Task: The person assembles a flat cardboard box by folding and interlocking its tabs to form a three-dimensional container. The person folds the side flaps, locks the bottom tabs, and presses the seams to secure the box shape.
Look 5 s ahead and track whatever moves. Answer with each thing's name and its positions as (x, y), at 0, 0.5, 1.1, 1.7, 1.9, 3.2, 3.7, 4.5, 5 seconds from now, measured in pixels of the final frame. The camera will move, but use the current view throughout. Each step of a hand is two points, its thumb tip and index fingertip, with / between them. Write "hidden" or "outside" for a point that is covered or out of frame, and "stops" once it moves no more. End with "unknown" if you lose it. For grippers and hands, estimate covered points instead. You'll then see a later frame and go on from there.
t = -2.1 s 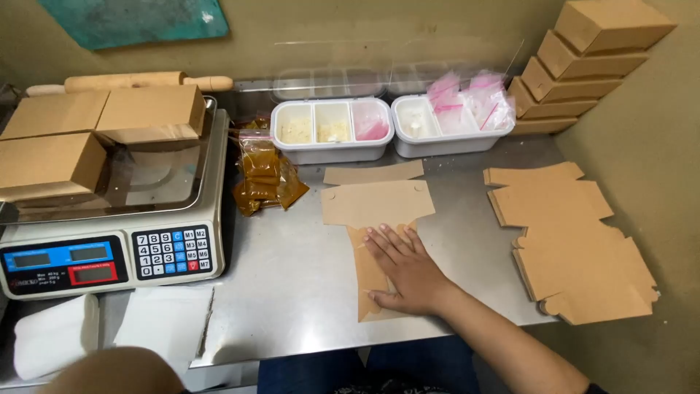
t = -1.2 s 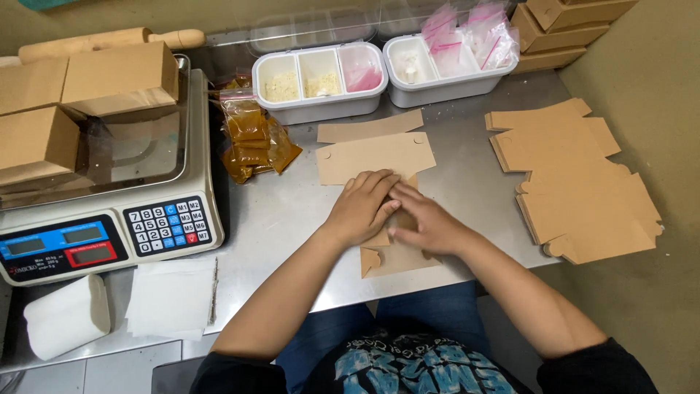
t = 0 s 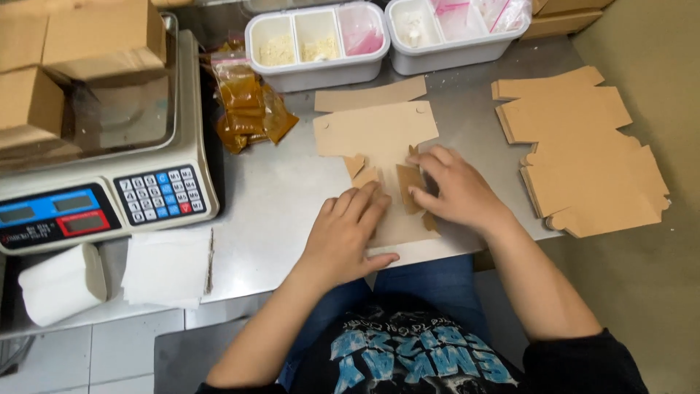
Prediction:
brown cardboard folding box: (384, 161) (396, 167) (421, 168) (421, 166) (428, 168) (430, 166) (430, 166) (422, 178) (414, 196)
left hand: (394, 257)/(387, 198) (353, 240)/(354, 209) (329, 147)/(330, 132) (348, 201)/(347, 196) (359, 177)/(357, 178) (365, 188)/(348, 163) (366, 185)/(353, 160) (345, 196)/(351, 198) (338, 248)/(347, 245)
right hand: (414, 189)/(407, 158) (427, 182)/(414, 161) (410, 205)/(414, 172) (384, 179)/(382, 171) (385, 175)/(385, 172) (381, 175)/(372, 171) (379, 178)/(368, 175) (369, 230)/(376, 238) (405, 280)/(408, 262)

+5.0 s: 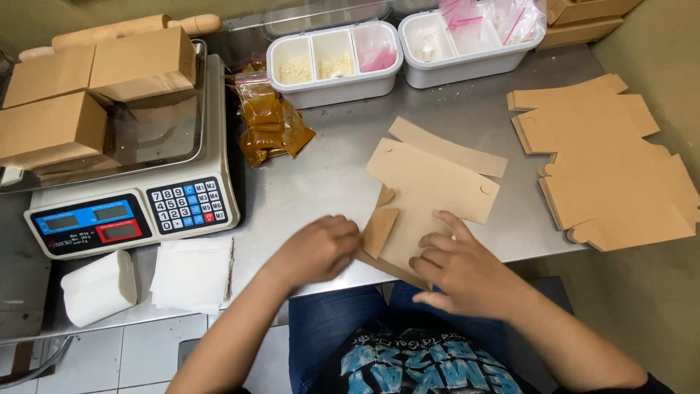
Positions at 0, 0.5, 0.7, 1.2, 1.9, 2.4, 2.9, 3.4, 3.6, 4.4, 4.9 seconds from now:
brown cardboard folding box: (422, 205) (376, 192) (380, 179) (370, 158) (369, 159) (368, 160) (368, 159) (369, 158) (370, 159) (368, 159) (391, 153)
left hand: (349, 256)/(357, 253) (381, 251)/(390, 226) (399, 228)/(405, 193) (406, 183)/(406, 167) (424, 157)/(419, 162) (423, 157)/(421, 164) (427, 159)/(426, 162) (429, 163)/(428, 164) (432, 164)/(428, 166) (435, 180)/(435, 178) (427, 208)/(431, 207)
right hand: (414, 289)/(417, 271) (454, 215)/(448, 219) (456, 172)/(450, 178) (445, 134)/(437, 135) (441, 161)/(441, 158) (446, 159)/(444, 159) (447, 159)/(451, 151) (445, 162)/(449, 146) (449, 156)/(451, 149) (441, 173)/(445, 176) (437, 142)/(442, 117)

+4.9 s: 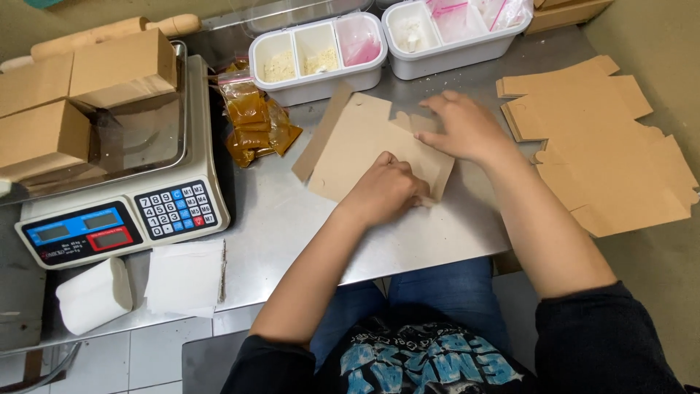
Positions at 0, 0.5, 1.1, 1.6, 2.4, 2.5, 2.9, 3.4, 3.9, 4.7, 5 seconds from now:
brown cardboard folding box: (377, 149) (387, 157) (379, 160) (398, 147) (405, 166) (404, 167) (404, 157) (409, 149) (414, 134) (418, 118) (413, 113)
left hand: (416, 203)/(420, 201) (336, 208)/(344, 204) (401, 239)/(391, 216) (364, 218)/(368, 199) (368, 217)/(358, 203) (367, 212)/(359, 201) (363, 203)/(360, 198) (373, 193)/(370, 194) (377, 154)/(378, 157) (382, 126)/(385, 129) (380, 129)/(384, 133)
right hand: (422, 136)/(427, 110) (419, 197)/(413, 178) (424, 179)/(412, 178) (422, 183)/(417, 182) (386, 134)/(383, 129) (391, 139)/(384, 129) (419, 202)/(406, 173) (409, 187)/(407, 187) (409, 156)/(409, 155) (400, 136)/(401, 138) (403, 151)/(402, 139)

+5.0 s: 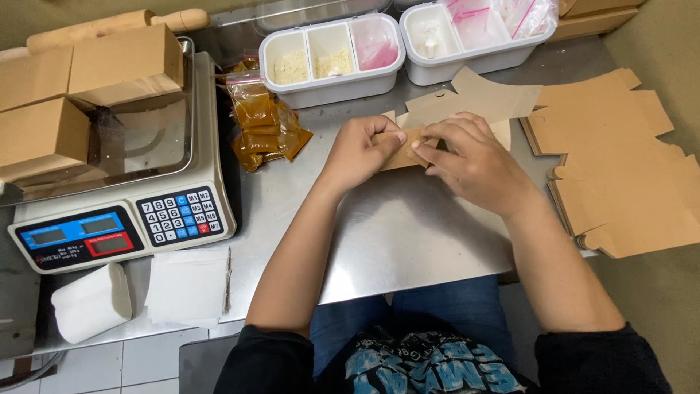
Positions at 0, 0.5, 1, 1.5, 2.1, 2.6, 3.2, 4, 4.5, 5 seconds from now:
brown cardboard folding box: (435, 125) (438, 124) (440, 125) (441, 128) (444, 126) (446, 122) (454, 124) (466, 153) (415, 158) (385, 147)
left hand: (399, 140)/(403, 144) (403, 144)/(408, 144) (411, 137)/(418, 139) (421, 148)/(425, 144) (426, 149)/(428, 146) (420, 143)/(425, 139) (433, 153)/(442, 146) (364, 160)/(388, 146) (376, 214)/(401, 177) (381, 185)/(365, 176)
right hand: (423, 165)/(423, 152) (425, 150)/(428, 154) (433, 147)/(432, 149) (440, 140)/(452, 145) (442, 139)/(458, 151) (453, 136)/(471, 150) (453, 153)/(444, 157) (500, 179)/(490, 187) (457, 152)/(449, 162) (392, 186)/(398, 183)

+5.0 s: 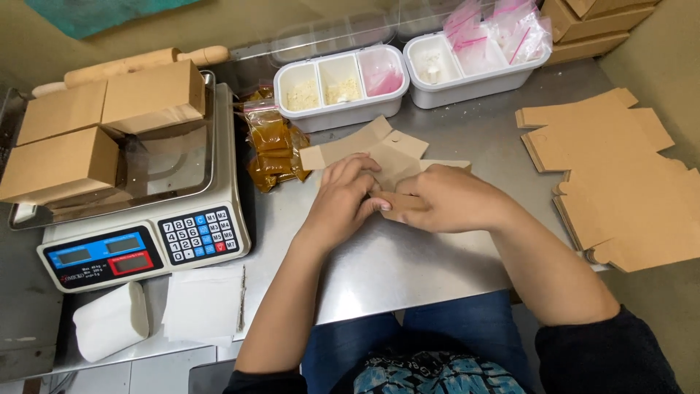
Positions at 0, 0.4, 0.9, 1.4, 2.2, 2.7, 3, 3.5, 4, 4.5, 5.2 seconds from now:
brown cardboard folding box: (394, 170) (389, 141) (392, 151) (390, 150) (390, 149) (391, 148) (391, 144) (397, 139) (395, 178) (395, 200) (414, 204)
left hand: (391, 205)/(375, 197) (386, 178)/(360, 159) (374, 173)/(383, 161) (376, 174)/(383, 167) (375, 178)/(382, 170) (379, 181)/(382, 175) (382, 179)/(381, 156) (385, 174)/(389, 179) (374, 167)/(364, 173) (338, 162)/(348, 164) (471, 299)/(451, 239)
right hand: (402, 207)/(408, 204) (402, 180)/(393, 176) (407, 173)/(395, 179) (402, 173)/(394, 158) (401, 177)/(393, 158) (403, 173)/(395, 157) (399, 181)/(392, 161) (391, 196)/(378, 175) (419, 165)/(415, 146) (437, 171)/(433, 156) (463, 230)/(452, 217)

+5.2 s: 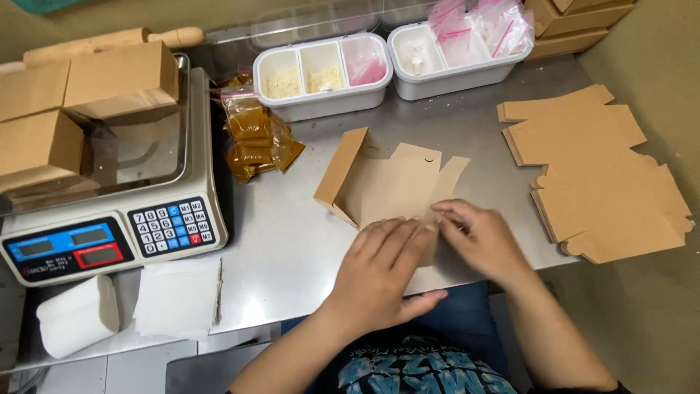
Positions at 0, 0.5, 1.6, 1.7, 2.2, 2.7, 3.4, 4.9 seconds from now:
brown cardboard folding box: (392, 195) (383, 195) (374, 186) (373, 185) (369, 189) stops
left hand: (445, 289)/(427, 230) (387, 251)/(393, 236) (393, 235)/(392, 213) (394, 237)/(394, 215) (407, 247)/(399, 200) (409, 231)/(401, 189) (405, 234)/(397, 193) (409, 236)/(399, 195)
right hand: (441, 221)/(431, 208) (410, 252)/(404, 235) (444, 237)/(453, 203) (435, 234)/(446, 197) (367, 264)/(401, 198) (397, 290)/(416, 234) (391, 291)/(421, 237) (380, 300)/(414, 243)

